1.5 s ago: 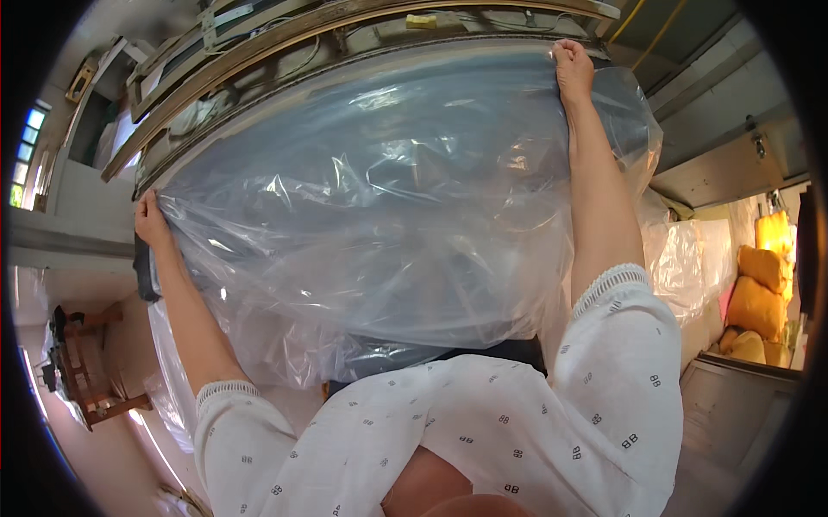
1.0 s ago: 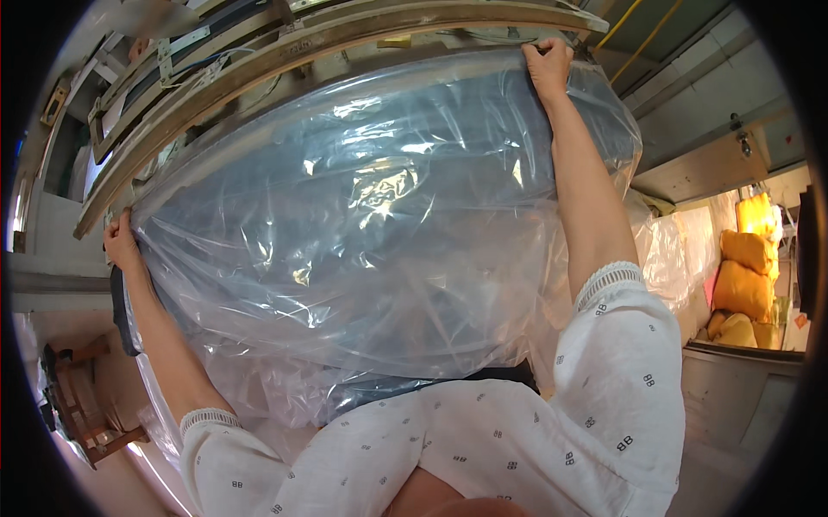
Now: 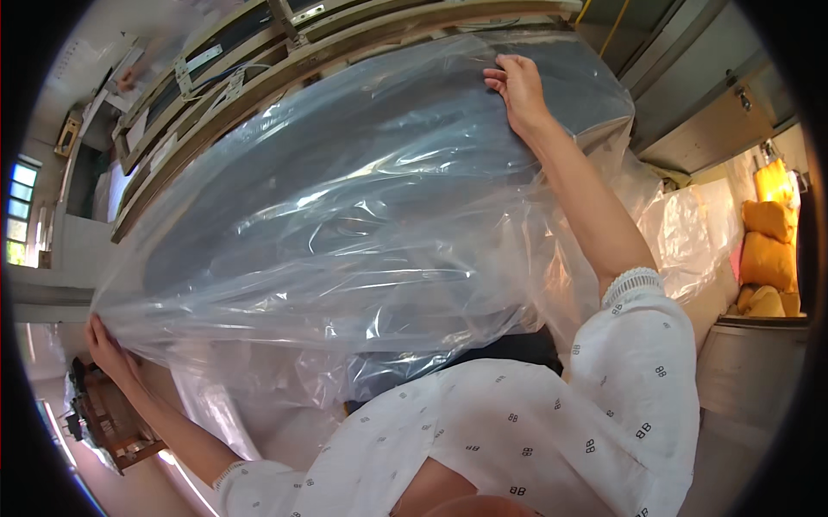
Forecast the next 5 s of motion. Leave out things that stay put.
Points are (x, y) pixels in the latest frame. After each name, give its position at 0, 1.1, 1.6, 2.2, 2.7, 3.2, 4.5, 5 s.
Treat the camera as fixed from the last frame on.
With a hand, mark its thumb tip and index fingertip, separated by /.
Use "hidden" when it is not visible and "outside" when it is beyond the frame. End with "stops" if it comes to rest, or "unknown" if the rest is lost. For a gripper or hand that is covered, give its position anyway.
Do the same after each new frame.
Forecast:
large clear plastic sheet: (362, 233) (489, 273) (523, 242) (436, 232) (355, 255) (341, 276) (420, 233) (427, 244)
left hand: (94, 319)/(97, 311) (459, 121)/(463, 101) (477, 112)/(481, 102) (129, 315)/(127, 316) (148, 254)/(150, 254) (142, 254)/(143, 254) (124, 319)/(124, 322) (118, 338)/(120, 341)
right hand: (506, 50)/(505, 54) (499, 186)/(480, 126) (561, 166)/(506, 131) (576, 95)/(582, 77) (591, 47)/(601, 40) (230, 282)/(240, 271) (609, 82)/(621, 74) (594, 78)/(598, 77)

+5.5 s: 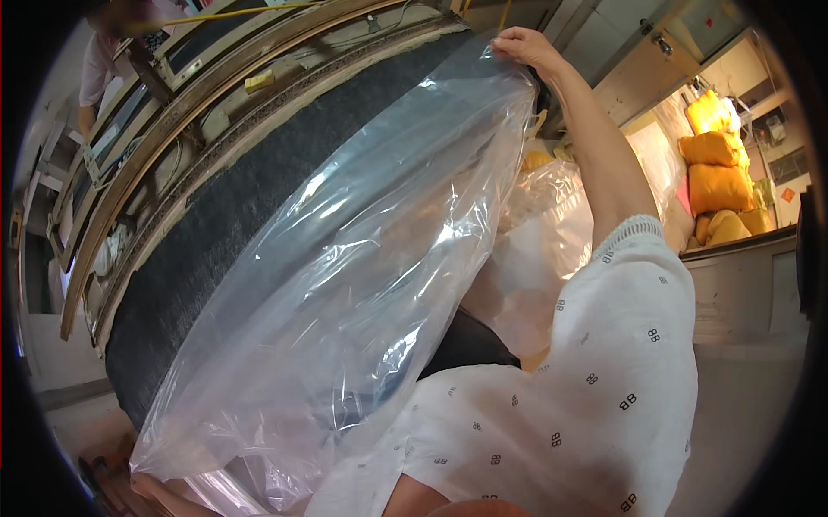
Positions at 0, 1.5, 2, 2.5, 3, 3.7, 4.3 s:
large clear plastic sheet: (343, 284) (360, 291) (356, 297) (326, 275) (323, 266) (310, 306) (250, 338)
left hand: (127, 471)/(132, 472) (154, 466)/(155, 465) (156, 487)/(156, 485) (96, 392)/(97, 393) (95, 389)/(96, 390) (99, 441)/(98, 434) (84, 429)/(80, 422)
right hand: (500, 48)/(499, 45) (501, 70)/(499, 57) (503, 70)/(497, 62) (555, 34)/(565, 26) (514, 8)/(518, 4) (364, 139)/(353, 117) outside

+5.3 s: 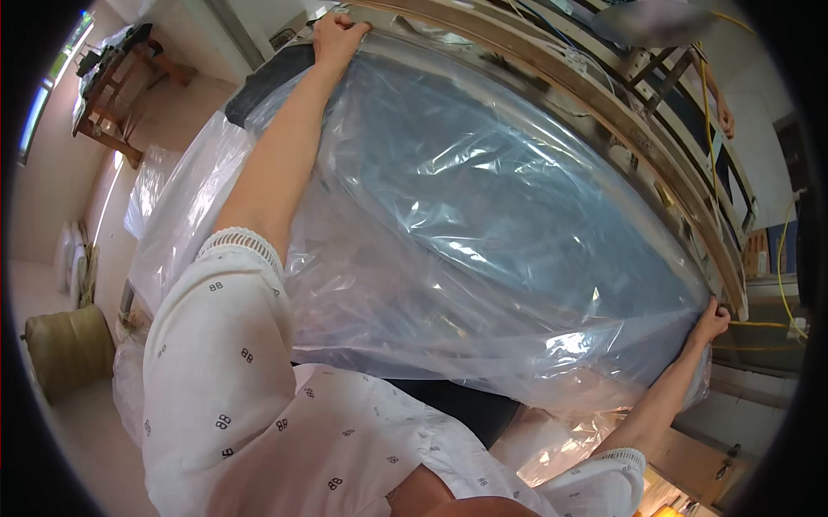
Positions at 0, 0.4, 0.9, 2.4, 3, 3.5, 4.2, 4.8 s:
large clear plastic sheet: (459, 239) (455, 235) (444, 224) (524, 293) (487, 324) (493, 307) (477, 253) (478, 252)
left hand: (366, 26)/(350, 26) (310, 28)/(311, 24) (297, 19)/(306, 28) (477, 162)/(474, 154) (199, 176)/(194, 168) (215, 159)/(223, 149) (382, 26)/(371, 27) (361, 29)/(348, 32)
right hand: (715, 294)/(717, 303) (726, 304)/(724, 299) (709, 325)/(716, 323) (686, 322)/(700, 323) (642, 314)/(660, 297) (696, 271)/(695, 270) (693, 262)/(694, 267) (703, 269)/(702, 280)

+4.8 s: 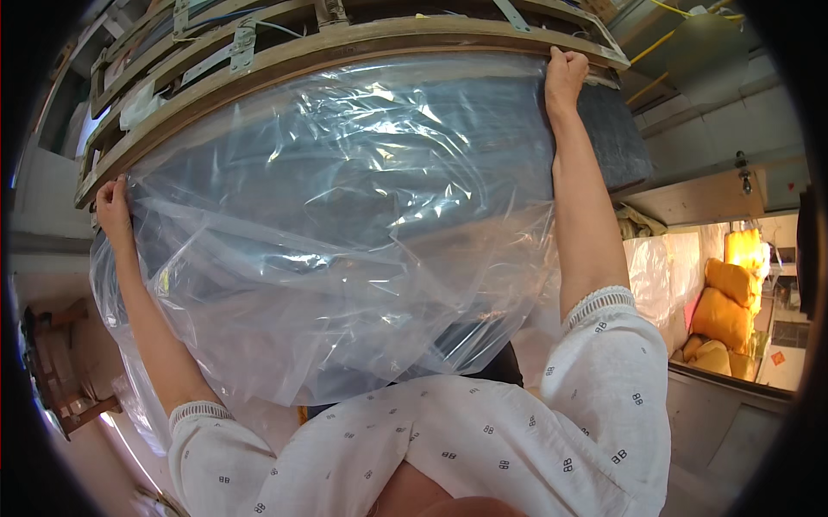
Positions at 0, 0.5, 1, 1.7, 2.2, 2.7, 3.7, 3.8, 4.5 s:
large clear plastic sheet: (336, 233) (346, 237) (347, 259) (359, 432) (308, 400) (389, 298) (372, 227) (377, 231) (360, 203)
large clear plastic sheet: hidden hidden hidden hidden hidden hidden (592, 317) (592, 317) (547, 303)
left hand: (121, 175)/(117, 184) (92, 224)/(93, 223) (482, 350)/(492, 322) unknown
right hand: (553, 48)/(564, 58) (535, 91)/(539, 96) (597, 110)/(595, 114) (597, 372)/(583, 363) (544, 297)/(542, 289) (661, 237)/(666, 238) (621, 130)/(644, 123) (621, 131)/(643, 121) (559, 288)/(558, 299)

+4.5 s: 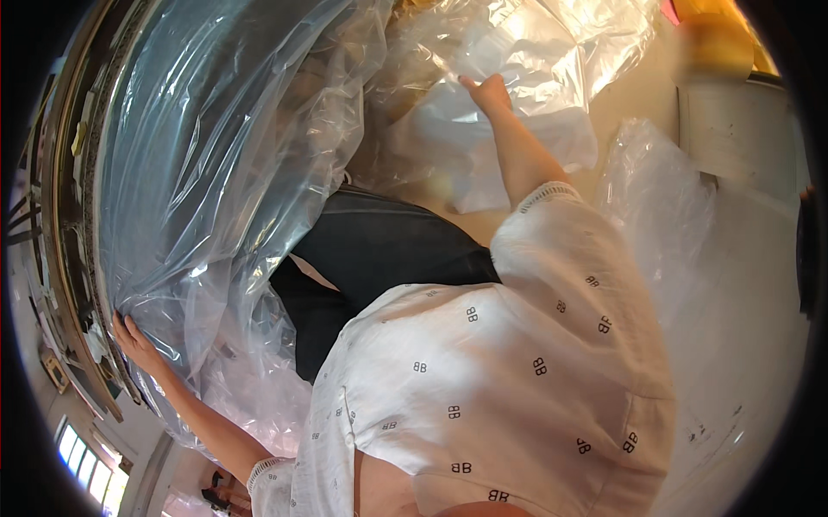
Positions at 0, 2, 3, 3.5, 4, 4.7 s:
large clear plastic sheet: (226, 207) (125, 328) stops
large clear plastic sheet: (485, 97) (254, 318) (267, 358) (237, 375) (232, 363) (261, 341)
left hand: (126, 318)/(114, 310) (128, 499)/(114, 489) (140, 360)/(140, 358) (163, 419)/(163, 420) (179, 419)/(180, 421) (159, 422)/(159, 422)
right hand: (474, 76)/(488, 86) outside/(305, 504) (177, 340)/(139, 344) (134, 293)/(143, 280) (112, 250)/(127, 217) (270, 250)/(280, 241)

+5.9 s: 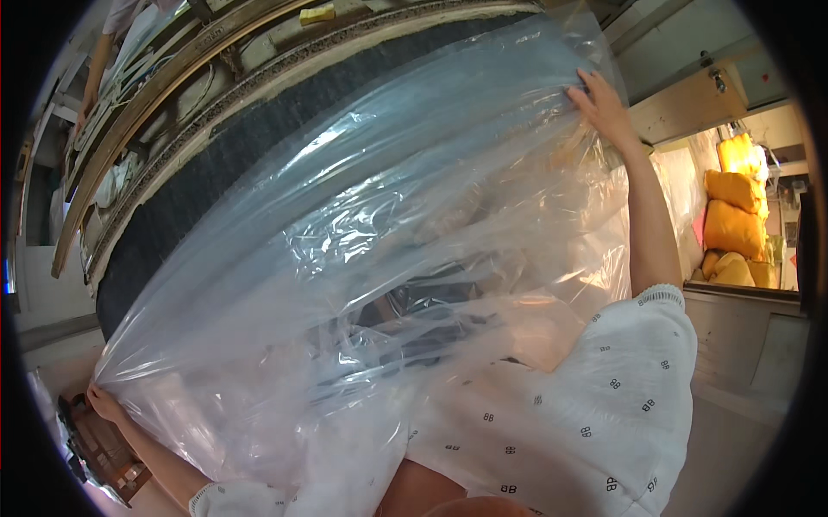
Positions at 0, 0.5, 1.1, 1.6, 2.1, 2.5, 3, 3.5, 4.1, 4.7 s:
large clear plastic sheet: (369, 258) (338, 298) (309, 289) (299, 250) (294, 244) (282, 252) (268, 256) (376, 242) (374, 249) (344, 270)
left hand: (92, 383)/(90, 384) (99, 441)/(97, 436) (75, 391)/(72, 379) (94, 261)/(95, 260) (95, 252)/(96, 257) (85, 282)/(89, 277) (85, 280)/(84, 276) (148, 233)/(147, 217) (131, 335)/(131, 333) (147, 391)/(145, 384)
right hand: (571, 94)/(585, 75) (482, 115)/(473, 86) outside (534, 0)/outside outside outside (548, 10)/(555, 2) (489, 104)/(491, 68) (465, 105)/(462, 64) outside

